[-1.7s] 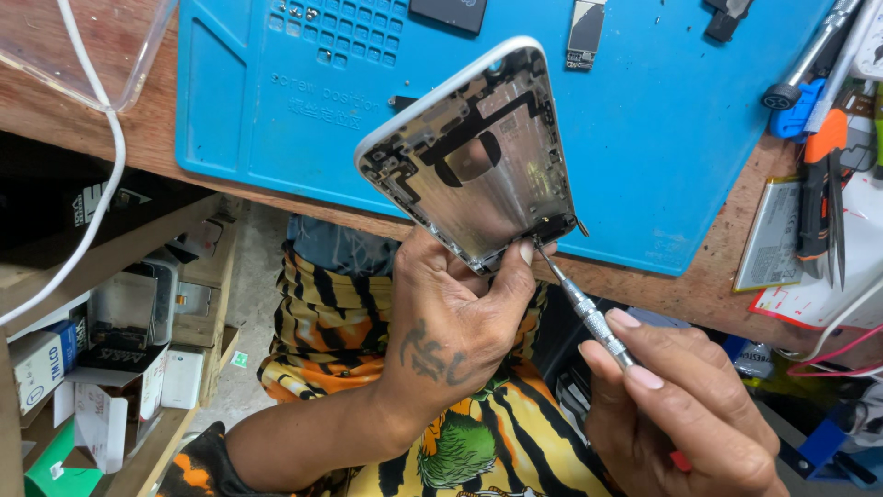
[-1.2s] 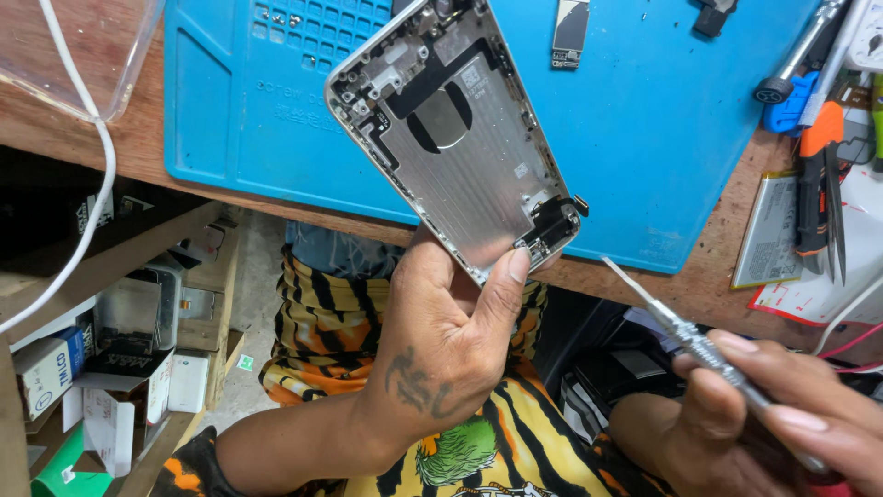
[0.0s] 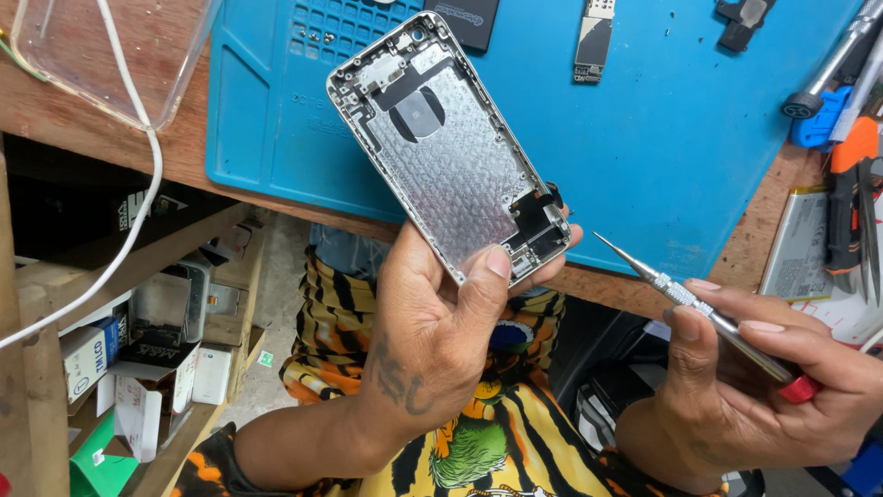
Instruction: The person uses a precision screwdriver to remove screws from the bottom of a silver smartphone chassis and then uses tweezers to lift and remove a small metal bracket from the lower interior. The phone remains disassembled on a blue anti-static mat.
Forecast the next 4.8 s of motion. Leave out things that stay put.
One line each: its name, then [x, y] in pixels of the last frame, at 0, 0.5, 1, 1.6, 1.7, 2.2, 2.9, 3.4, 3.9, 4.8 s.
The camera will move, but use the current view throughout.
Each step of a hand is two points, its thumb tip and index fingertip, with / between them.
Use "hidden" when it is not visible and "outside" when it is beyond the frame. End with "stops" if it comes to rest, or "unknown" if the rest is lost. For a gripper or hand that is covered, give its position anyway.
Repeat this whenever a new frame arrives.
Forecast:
silver smartphone chassis: [447, 155] [415, 143] [416, 144] [447, 148] [446, 148] [460, 148] [460, 148] [465, 151] [465, 156] [646, 142]
silver precision screwdriver with red cap: [704, 312] [700, 297] [687, 287] [661, 351] [651, 349] [646, 345] [651, 338] [650, 342] [647, 342] [715, 381]
left hand: [502, 246]/[515, 196] [484, 240]/[493, 185] [488, 245]/[519, 196] [480, 254]/[527, 221] [484, 254]/[529, 224] [500, 253]/[522, 264] [494, 260]/[529, 249] [499, 255]/[516, 272] [494, 259]/[532, 238] [611, 245]/[628, 267]
right hand: [689, 308]/[768, 333] [687, 295]/[767, 317] [677, 284]/[760, 308] [657, 359]/[743, 384] [645, 350]/[733, 376] [641, 348]/[723, 373] [645, 352]/[723, 360] [647, 356]/[723, 371] [641, 345]/[715, 374] [685, 356]/[787, 374]

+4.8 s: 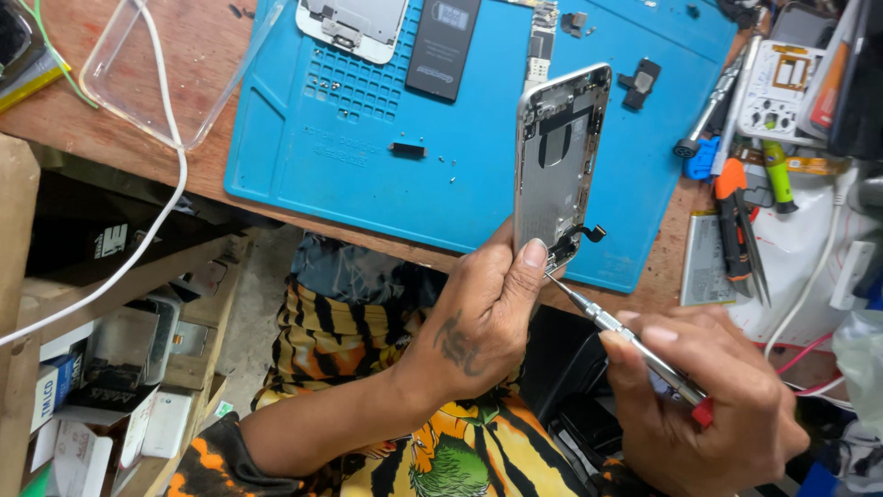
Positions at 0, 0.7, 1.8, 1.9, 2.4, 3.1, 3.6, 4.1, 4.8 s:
silver smartphone chassis: [560, 168] [590, 178] [592, 223] [587, 245] [593, 230] [576, 228] [590, 206] [589, 191] [571, 168]
silver precision screwdriver with red cap: [629, 342] [629, 328] [744, 362] [742, 360] [741, 353] [727, 331] [724, 327] [734, 312] [745, 290]
left hand: [542, 242]/[562, 265] [574, 238]/[601, 243] [549, 248]/[545, 244] [544, 258]/[557, 229] [561, 260]/[570, 172] [545, 314]/[520, 250] [547, 290]/[535, 253] [542, 275]/[534, 261] [545, 265]/[541, 240]
right hand: [609, 329]/[672, 326] [641, 327]/[671, 296] [745, 363]/[797, 381] [747, 366]/[801, 380] [744, 358]/[799, 370] [738, 341]/[778, 345] [737, 332]/[773, 338] [735, 318]/[797, 336] [764, 329]/[807, 325]

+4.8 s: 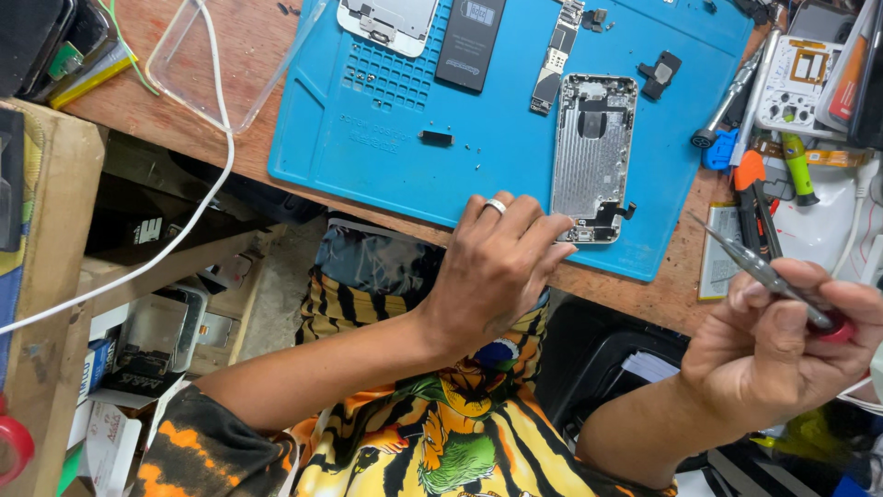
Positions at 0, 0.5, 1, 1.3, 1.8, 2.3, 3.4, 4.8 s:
silver precision screwdriver with red cap: [766, 276] [743, 272] [715, 236] [716, 228] [734, 228] [730, 233] [731, 232] [734, 246]
left hand: [568, 250]/[564, 225] [508, 389]/[503, 367] [510, 340]/[515, 316] [468, 375]/[478, 352] [412, 217]/[417, 207] [335, 152]/[322, 137] [479, 239]/[481, 235] [478, 193]/[467, 190]
right hand: [785, 313]/[829, 310] [798, 292]/[848, 270] [710, 248]/[808, 247] [718, 237]/[815, 239] [747, 245]/[834, 240] [742, 242]/[825, 239] [752, 249]/[766, 239] [751, 253]/[847, 259]

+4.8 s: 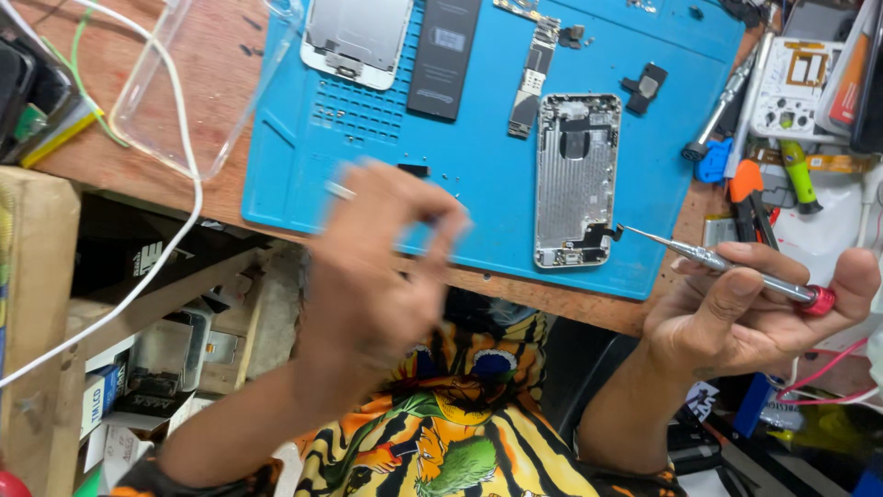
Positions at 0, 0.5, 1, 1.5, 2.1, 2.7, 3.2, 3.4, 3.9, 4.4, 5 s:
silver precision screwdriver with red cap: [727, 266] [727, 287] [712, 297] [732, 292] [746, 299] [726, 293] [711, 280] [692, 278] [681, 242] stops
long metal tweezers: [766, 224] [766, 224] [766, 224] [766, 224] [766, 224] [766, 224] [766, 224] [766, 224] [769, 244] [826, 311] [661, 285]
left hand: [453, 227]/[440, 225] [521, 273]/[539, 264] [534, 297]/[538, 292] [548, 283]/[557, 273] [556, 269]/[555, 259] [537, 279]/[559, 257] [545, 279]/[560, 256] [553, 277]/[564, 257] [549, 274]/[556, 240] [533, 275]/[542, 240] [501, 263]/[519, 252]
right hand: [747, 266]/[850, 268] [734, 290]/[826, 292] [718, 297]/[796, 280] [731, 296]/[805, 281] [734, 300]/[810, 289] [722, 302]/[799, 293] [688, 287]/[716, 312] [654, 279]/[681, 297] [753, 284]/[771, 257] [802, 309]/[820, 304] [622, 292]/[655, 283]

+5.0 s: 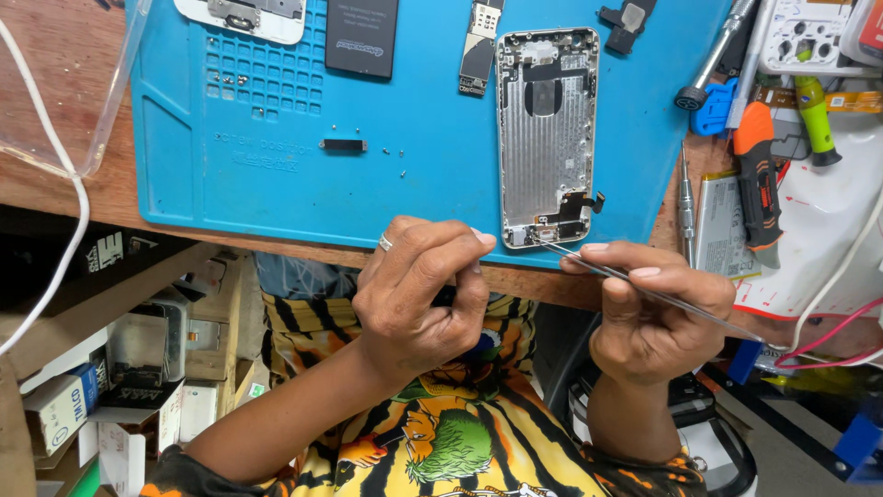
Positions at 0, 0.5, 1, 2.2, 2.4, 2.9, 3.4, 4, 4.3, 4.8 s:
long metal tweezers: [655, 294] [650, 286] [648, 281] [643, 289] [641, 287] [642, 284] [638, 282] [675, 284] [686, 285] [650, 277]
left hand: [467, 250]/[483, 240] [464, 252]/[484, 238] [468, 254]/[484, 239] [504, 258]/[513, 227] [505, 262]/[514, 230] [501, 256]/[508, 231] [505, 270]/[516, 236] [512, 272]/[521, 235] [506, 251]/[508, 228] [505, 251]/[506, 228]
right hand: [613, 278]/[654, 265] [608, 271]/[645, 267] [607, 270]/[645, 263] [604, 254]/[643, 257] [601, 253]/[639, 258] [594, 265]/[633, 252] [586, 260]/[624, 257] [623, 259]/[665, 260] [629, 265]/[678, 261] [597, 260]/[642, 256]

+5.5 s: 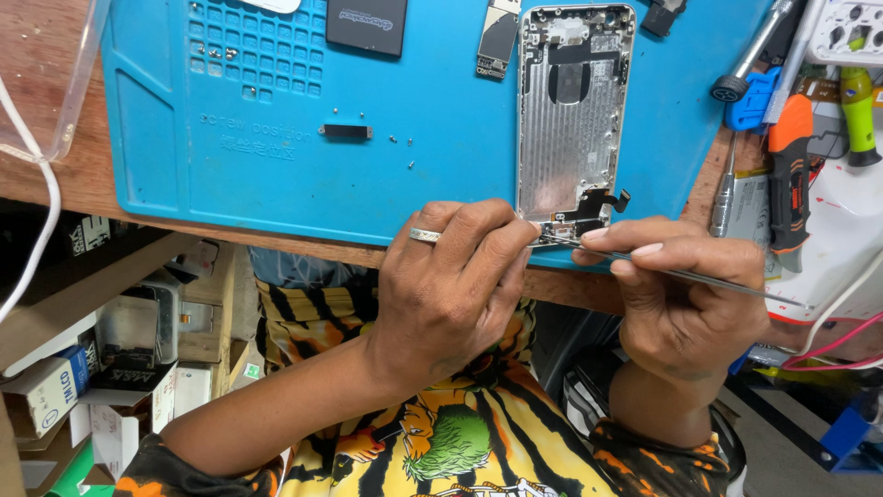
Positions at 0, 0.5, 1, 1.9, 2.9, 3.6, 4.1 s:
long metal tweezers: [682, 273] [683, 272] [682, 276] [701, 277] [758, 248] [676, 275] [681, 280]
left hand: [523, 247]/[527, 222] [522, 248]/[526, 220] [522, 266]/[534, 235] [528, 266]/[537, 241] [532, 253]/[541, 226] [529, 252]/[531, 224] [529, 252]/[532, 224]
right hand: [615, 250]/[661, 247] [628, 247]/[674, 249] [616, 246]/[667, 245] [649, 259]/[693, 253] [693, 242]/[745, 239] [630, 263]/[684, 259] [637, 269]/[690, 267]

